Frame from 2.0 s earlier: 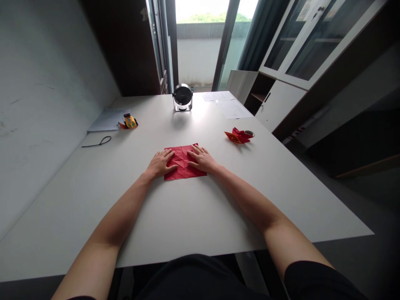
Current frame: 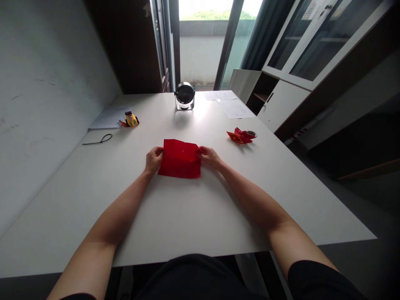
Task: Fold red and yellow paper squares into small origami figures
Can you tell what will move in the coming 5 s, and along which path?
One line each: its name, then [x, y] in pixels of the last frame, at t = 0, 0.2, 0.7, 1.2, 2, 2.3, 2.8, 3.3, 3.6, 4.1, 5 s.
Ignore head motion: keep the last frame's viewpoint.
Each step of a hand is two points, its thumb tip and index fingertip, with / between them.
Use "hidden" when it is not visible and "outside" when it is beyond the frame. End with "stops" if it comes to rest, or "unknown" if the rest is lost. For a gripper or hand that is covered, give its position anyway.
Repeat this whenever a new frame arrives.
red origami paper square: [181, 159] [182, 160] [186, 160] [184, 159] [182, 157] [183, 156] stops
left hand: [165, 152]/[166, 151] [164, 152]/[166, 152] [173, 159]/[176, 158] [178, 164]/[182, 156] [177, 163]/[178, 154] [179, 163]/[179, 153] [182, 169]/[187, 160] [186, 172]/[187, 158] [185, 171]/[187, 158] [185, 172]/[187, 159] [179, 162]/[182, 161]
right hand: [197, 154]/[196, 153] [199, 153]/[197, 153] [203, 153]/[196, 155] [188, 166]/[186, 155] [185, 166]/[184, 153] [187, 164]/[188, 152] [191, 159]/[191, 150] [193, 158]/[194, 149] [202, 152]/[204, 145] [200, 154]/[199, 147] [196, 157]/[194, 155]

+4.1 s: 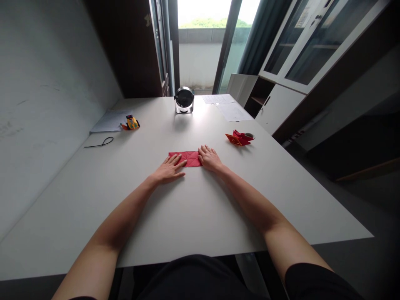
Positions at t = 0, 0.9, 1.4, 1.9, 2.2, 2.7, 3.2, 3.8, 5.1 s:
left hand: [185, 174]/[187, 161] [179, 164]/[182, 163] [178, 164]/[173, 150] [176, 164]/[174, 149] [176, 165]/[177, 148] [183, 173]/[186, 161] [183, 169]/[184, 159] [176, 167]/[181, 157] [180, 161]/[180, 151]
right hand: [199, 156]/[199, 149] [195, 159]/[194, 158] [191, 162]/[186, 158] [191, 164]/[186, 158] [191, 163]/[187, 157] [192, 160]/[188, 154] [195, 157]/[194, 150] [195, 161]/[192, 150] [190, 159]/[187, 157]

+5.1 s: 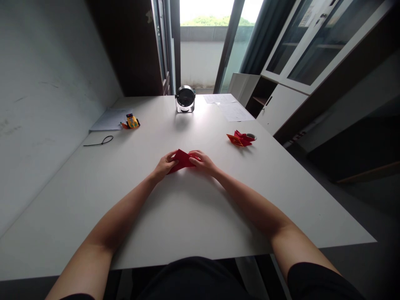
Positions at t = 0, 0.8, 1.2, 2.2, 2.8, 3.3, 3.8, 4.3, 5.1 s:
red origami paper square: [182, 161] [182, 170] [182, 171] [176, 162] [179, 156] [184, 159] [189, 162] [186, 164] [184, 159]
left hand: [180, 161]/[181, 151] [182, 162]/[182, 165] [181, 160]/[182, 161] [169, 152]/[169, 154] [171, 152]/[170, 153] [175, 155]/[174, 156] [181, 160]/[180, 150] [182, 164]/[180, 150] [177, 163]/[181, 155]
right hand: [191, 159]/[188, 157] [187, 166]/[191, 170] [186, 166]/[191, 170] [198, 150]/[198, 154] [188, 161]/[186, 159] [187, 163]/[186, 160] [194, 156]/[192, 154] [192, 158]/[189, 156] [197, 159]/[192, 155]

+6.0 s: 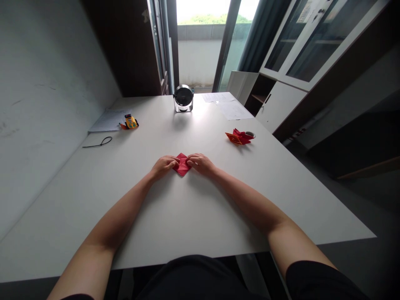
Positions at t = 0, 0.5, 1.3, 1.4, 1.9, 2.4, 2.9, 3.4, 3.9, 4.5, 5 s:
left hand: [176, 164]/[180, 167] [179, 170]/[181, 171] [181, 170]/[184, 162] [182, 170]/[184, 162] [177, 165]/[179, 159] [178, 165]/[182, 159] [174, 162]/[176, 155] [177, 163]/[177, 154] [183, 168]/[182, 156] [172, 160]/[174, 159] [175, 164]/[177, 163]
right hand: [189, 163]/[186, 165] [188, 164]/[185, 158] [191, 161]/[188, 162] [192, 162]/[190, 164] [193, 165]/[191, 165] [191, 166]/[186, 162] [191, 166]/[188, 164] [189, 165]/[186, 162] [189, 163]/[187, 164] [191, 160]/[192, 163] [192, 159]/[193, 162]

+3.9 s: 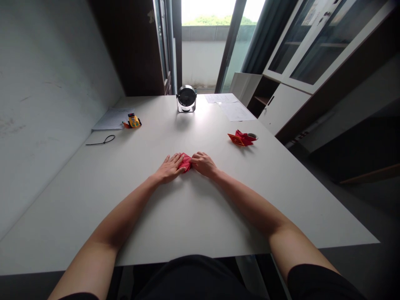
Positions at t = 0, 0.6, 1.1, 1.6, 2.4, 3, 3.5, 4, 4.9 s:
red origami paper square: [185, 163] [186, 163] [187, 163] [188, 164] [190, 166] [190, 165] [191, 165] [191, 165] [191, 171]
left hand: [185, 168]/[185, 156] [174, 160]/[176, 159] [177, 164]/[179, 163] [179, 163]/[181, 158] [179, 168]/[188, 161] [183, 168]/[188, 160] [183, 167]/[188, 160] [183, 168]/[187, 161] [185, 166]/[185, 164]
right hand: [192, 163]/[189, 164] [193, 160]/[194, 163] [194, 159]/[195, 162] [193, 159]/[195, 159] [192, 160]/[195, 158] [192, 161]/[195, 157] [200, 154]/[202, 154] [195, 158]/[197, 157] [193, 160]/[194, 161]

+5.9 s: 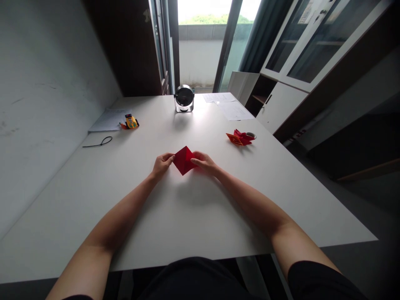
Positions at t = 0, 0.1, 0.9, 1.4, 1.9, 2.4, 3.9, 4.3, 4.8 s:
left hand: [176, 156]/[177, 157] [175, 155]/[176, 156] [177, 158]/[177, 158] [174, 161]/[177, 154] [176, 165]/[179, 163] [178, 163]/[178, 166] [181, 168]/[186, 160] [184, 171]/[186, 161] [181, 168]/[182, 164]
right hand: [192, 159]/[190, 158] [191, 162]/[189, 159] [189, 162]/[189, 160] [194, 158]/[191, 159] [194, 161]/[191, 160] [192, 159]/[193, 161] [191, 160]/[193, 157] [198, 156]/[200, 155] [193, 159]/[191, 157]

